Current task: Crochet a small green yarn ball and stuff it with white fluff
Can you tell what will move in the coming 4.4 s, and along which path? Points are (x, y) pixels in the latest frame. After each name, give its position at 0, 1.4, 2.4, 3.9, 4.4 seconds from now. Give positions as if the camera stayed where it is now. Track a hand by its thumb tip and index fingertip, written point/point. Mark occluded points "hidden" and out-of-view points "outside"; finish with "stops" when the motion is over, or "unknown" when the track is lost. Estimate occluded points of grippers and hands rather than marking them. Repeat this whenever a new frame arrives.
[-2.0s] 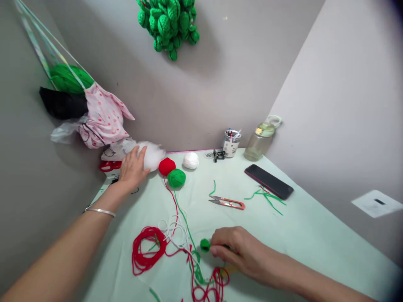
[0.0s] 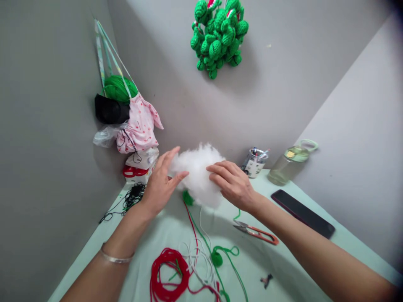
small green crocheted ball: (217, 258) (217, 258) (217, 258) (238, 285) outside
large clump of white fluff: (200, 174) (197, 154) (203, 164) stops
small tuft of white fluff: hidden (140, 156) (212, 244) outside (217, 298)
left hand: (185, 170)/(178, 155) (139, 156)/(136, 145) (201, 195)/(220, 203) outside (225, 263)/(219, 248)
right hand: (220, 178)/(208, 182) (210, 157)/(201, 151) (236, 269)/(212, 222) (283, 298)/(282, 300) outside

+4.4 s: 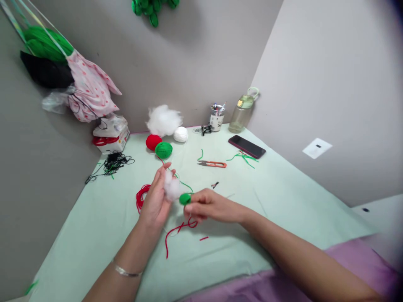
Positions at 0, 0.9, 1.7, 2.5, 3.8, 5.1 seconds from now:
small green crocheted ball: (185, 199) (190, 185) (196, 178) (195, 173) (195, 181) (192, 185)
small tuft of white fluff: (171, 186) (184, 182) (181, 178) hidden (189, 189) (191, 197)
left hand: (173, 167)/(174, 166) (182, 180)/(175, 170) (186, 181)/(186, 175) unknown
right hand: (183, 204)/(191, 216) (190, 186)/(200, 196) (197, 179)/(208, 190) (199, 173)/(204, 187) (199, 188)/(201, 195) (198, 193)/(209, 196)

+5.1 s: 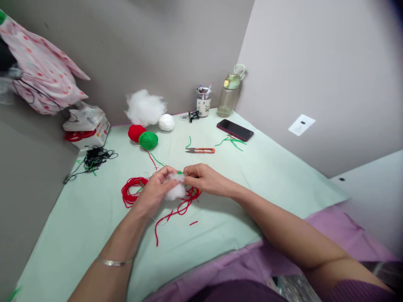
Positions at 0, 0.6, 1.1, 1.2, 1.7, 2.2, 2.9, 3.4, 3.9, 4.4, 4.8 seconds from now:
small green crocheted ball: (179, 174) (180, 169) (172, 174) (171, 173) (171, 171) (181, 167) (175, 173) (179, 170) (173, 171) (172, 171) (178, 170)
left hand: (182, 179)/(175, 176) (174, 169)/(174, 172) (175, 174)/(166, 174) (174, 172)/(166, 174) (174, 172)/(166, 173) (178, 170)/(176, 172) (179, 173)/(168, 174) (183, 175)/(175, 175) (175, 172)/(166, 173) (174, 174)/(166, 173) (179, 173)/(174, 173)
right hand: (184, 181)/(195, 183) (183, 176)/(191, 181) (177, 181)/(182, 188) (177, 178)/(183, 184) (179, 184)/(181, 180) (180, 173)/(192, 178) (182, 180)/(184, 180) (186, 173)/(188, 178) (179, 179)/(184, 183) (183, 176)/(183, 171) (184, 176)/(187, 179)

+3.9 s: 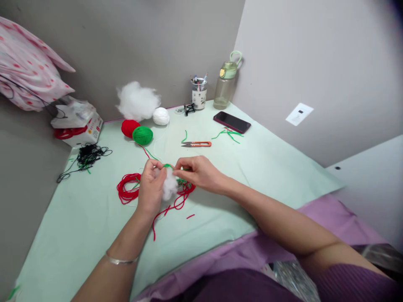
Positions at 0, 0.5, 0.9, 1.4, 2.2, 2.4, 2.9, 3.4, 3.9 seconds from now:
small tuft of white fluff: (169, 184) (170, 181) (175, 182) (172, 188) (174, 182) (175, 180) (172, 183) (178, 179) (169, 181)
left hand: (170, 167)/(161, 168) (169, 169)/(160, 168) (173, 167)/(169, 168) (174, 171)/(163, 171) (174, 168)/(163, 168) (174, 168)/(164, 168) (172, 169)/(162, 170) (174, 167)/(168, 169) (171, 170)/(163, 173)
right hand: (174, 173)/(179, 177) (178, 171)/(178, 165) (179, 171)/(183, 173) (177, 179)/(180, 180) (174, 171)/(180, 176) (175, 172)/(182, 175) (182, 179)/(180, 178) (175, 168)/(183, 172) (176, 183)/(177, 180)

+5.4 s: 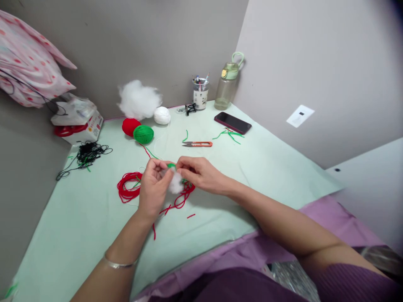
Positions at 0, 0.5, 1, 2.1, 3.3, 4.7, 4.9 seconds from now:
small green crocheted ball: (171, 166) (174, 164) (170, 167) (178, 170) (170, 177) (176, 163) (171, 165)
small tuft of white fluff: (176, 181) (180, 179) (174, 177) (172, 161) (163, 166) (176, 175) (174, 176)
left hand: (176, 167)/(165, 169) (178, 166)/(168, 164) (174, 168)/(171, 164) (182, 168)/(177, 160) (173, 172)/(168, 164) (179, 168)/(171, 164) (178, 169)/(167, 163)
right hand: (181, 172)/(181, 177) (179, 167)/(185, 171) (180, 174)/(182, 174) (180, 166)/(187, 170) (177, 178)/(181, 182) (182, 168)/(187, 174) (180, 171)/(182, 177)

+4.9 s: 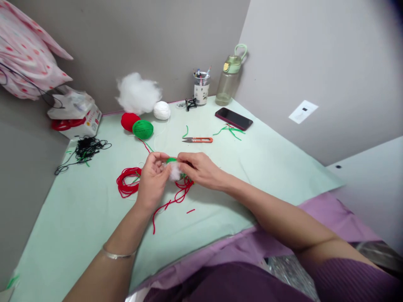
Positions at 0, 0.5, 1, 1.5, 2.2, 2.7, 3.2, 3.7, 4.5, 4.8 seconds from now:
left hand: (178, 164)/(167, 158) (174, 161)/(170, 158) (174, 162)/(166, 160) (177, 162)/(167, 159) (178, 161)/(167, 160) (172, 158)/(166, 161) (172, 158)/(174, 152) (179, 162)/(175, 154) (174, 163)/(167, 162) (175, 161)/(171, 162)
right hand: (181, 166)/(183, 172) (179, 163)/(188, 167) (175, 172)/(179, 175) (179, 164)/(184, 168) (179, 163)/(186, 167) (181, 164)/(186, 166) (179, 165)/(192, 167) (172, 169)/(182, 175) (175, 172)/(180, 178) (178, 165)/(190, 171)

